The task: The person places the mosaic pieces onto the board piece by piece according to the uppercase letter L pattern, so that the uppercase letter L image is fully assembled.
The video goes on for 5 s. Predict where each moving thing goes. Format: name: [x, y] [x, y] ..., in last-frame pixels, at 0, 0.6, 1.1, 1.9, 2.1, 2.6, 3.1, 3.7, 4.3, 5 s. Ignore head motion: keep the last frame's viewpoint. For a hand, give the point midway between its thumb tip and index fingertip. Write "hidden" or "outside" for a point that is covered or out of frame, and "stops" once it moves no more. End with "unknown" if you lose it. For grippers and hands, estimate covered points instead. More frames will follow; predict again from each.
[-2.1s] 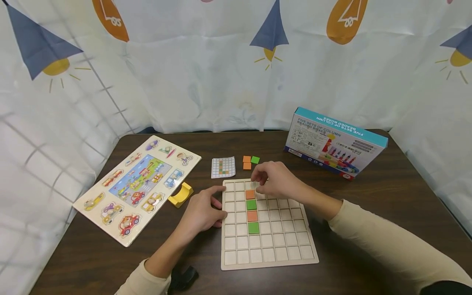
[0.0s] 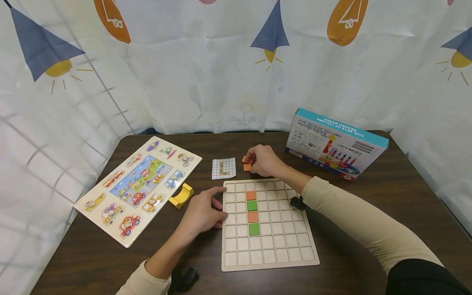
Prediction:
orange square mosaic tile: [247, 167] [249, 168] [251, 167] [256, 170] [258, 171] [258, 177] [259, 191] [258, 208] [255, 223] [255, 236]
right hand: [242, 168] [243, 169] [246, 169] [251, 172] [252, 173] [253, 180] [253, 194] [252, 213] [250, 227] [250, 241]

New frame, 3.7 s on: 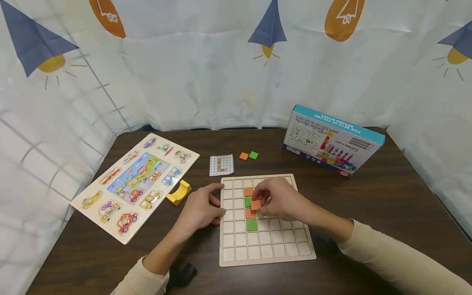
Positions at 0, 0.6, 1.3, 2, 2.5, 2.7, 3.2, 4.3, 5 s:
orange square mosaic tile: [255, 205] [253, 219] [252, 233] [253, 237] stops
right hand: [250, 209] [248, 223] [247, 237] [247, 241] [247, 242] [247, 242] [247, 240] [247, 179] [249, 159]

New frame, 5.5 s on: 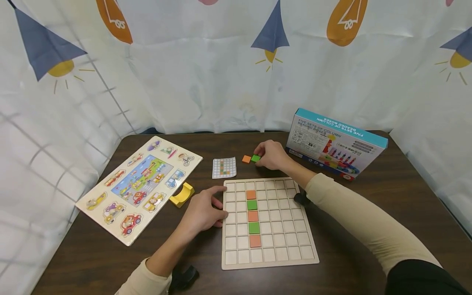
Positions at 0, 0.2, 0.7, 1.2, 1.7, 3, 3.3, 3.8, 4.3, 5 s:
green square mosaic tile: [256, 158] [255, 158] [256, 160] [259, 161] [260, 163] [261, 179] [262, 186] [265, 200] [266, 216] [267, 237]
right hand: [248, 160] [249, 160] [249, 161] [251, 162] [253, 165] [255, 182] [256, 188] [259, 204] [262, 221] [262, 242]

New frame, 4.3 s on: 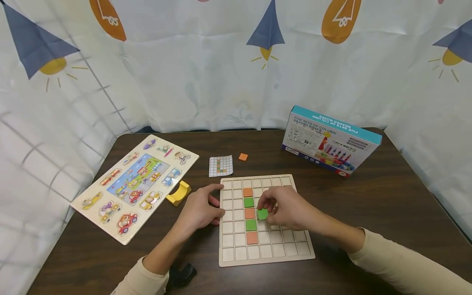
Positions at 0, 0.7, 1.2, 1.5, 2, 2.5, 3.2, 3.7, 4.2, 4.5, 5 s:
green square mosaic tile: [263, 214] [264, 234] stops
right hand: [258, 218] [259, 239] [260, 242] [260, 242] [258, 240] [251, 216] [243, 169] [237, 157] stops

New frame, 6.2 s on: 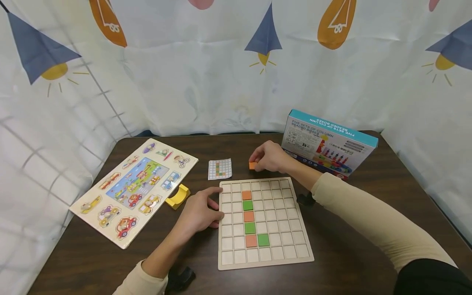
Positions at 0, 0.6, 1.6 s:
orange square mosaic tile: [252, 166] [259, 176] [276, 220]
right hand: [247, 167] [253, 179] [271, 222]

